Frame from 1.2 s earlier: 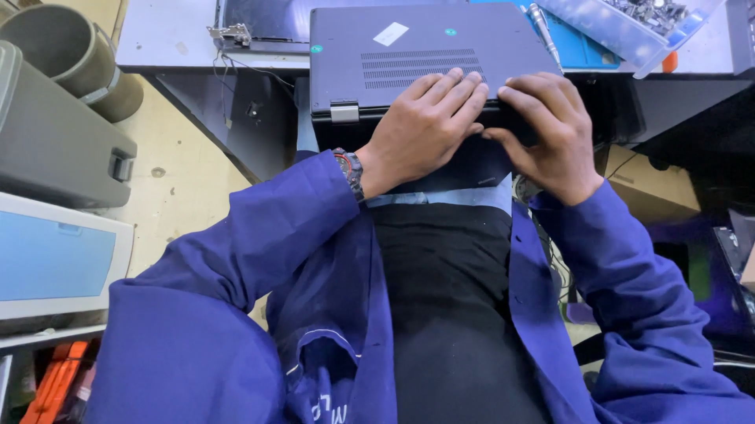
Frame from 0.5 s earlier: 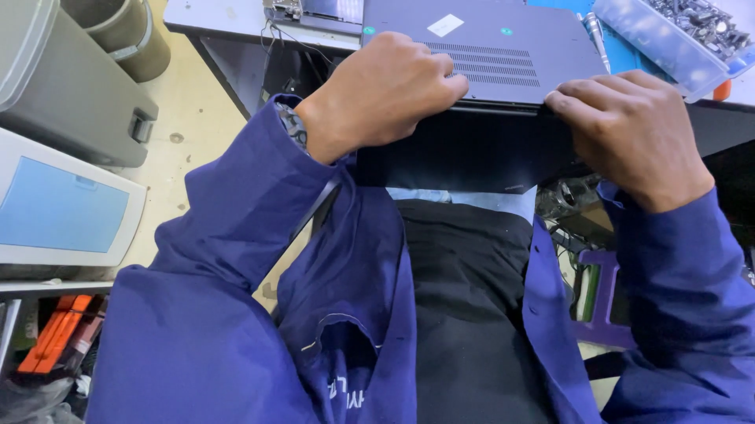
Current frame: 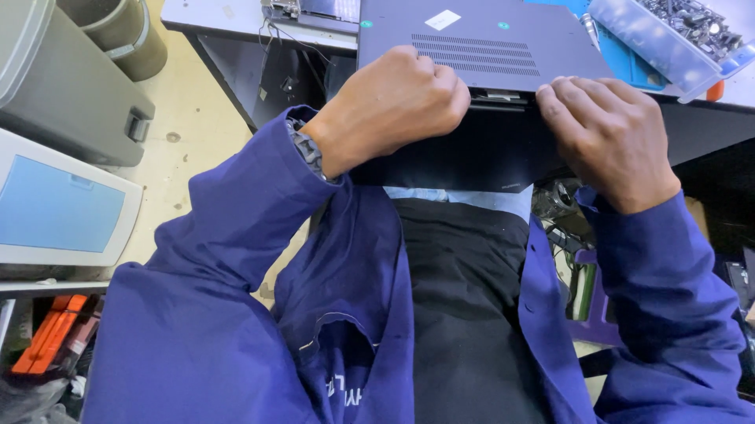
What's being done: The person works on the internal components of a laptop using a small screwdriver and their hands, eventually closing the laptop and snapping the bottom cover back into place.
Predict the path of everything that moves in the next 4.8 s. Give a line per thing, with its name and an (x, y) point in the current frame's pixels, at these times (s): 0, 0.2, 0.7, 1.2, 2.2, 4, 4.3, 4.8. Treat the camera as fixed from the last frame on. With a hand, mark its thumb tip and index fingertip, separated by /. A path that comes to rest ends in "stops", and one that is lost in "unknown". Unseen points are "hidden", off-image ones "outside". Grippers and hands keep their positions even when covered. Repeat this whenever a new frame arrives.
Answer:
dark gray laptop: (474, 42) (478, 38) (478, 42) (479, 50) (483, 46) (495, 63) (495, 61) (471, 74)
left hand: (413, 80)/(425, 107) (419, 71)/(425, 101) (405, 82)/(414, 108) (510, 136)/(524, 85) (416, 135)/(414, 84) (374, 70)/(355, 118) (362, 105)/(357, 133) (351, 106)/(344, 134)
right hand: (553, 92)/(545, 95) (573, 82)/(556, 85) (583, 98)/(558, 94) (524, 128)/(547, 94) (526, 131)/(535, 91) (610, 111)/(599, 87) (620, 92)/(601, 61) (607, 105)/(601, 89)

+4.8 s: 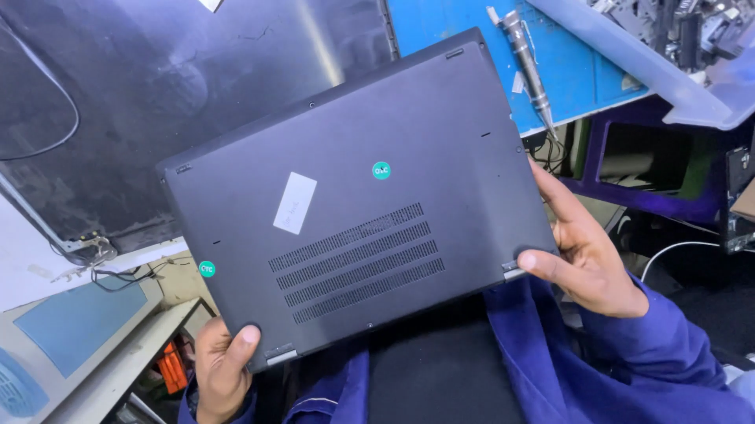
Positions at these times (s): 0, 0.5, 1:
dark gray laptop: (354, 203) (363, 216) (361, 215)
left hand: (250, 327)/(262, 340) (288, 351)/(262, 363) (302, 351)/(278, 350)
right hand: (522, 256)/(526, 163) (490, 294)/(505, 218) (489, 288)/(505, 214)

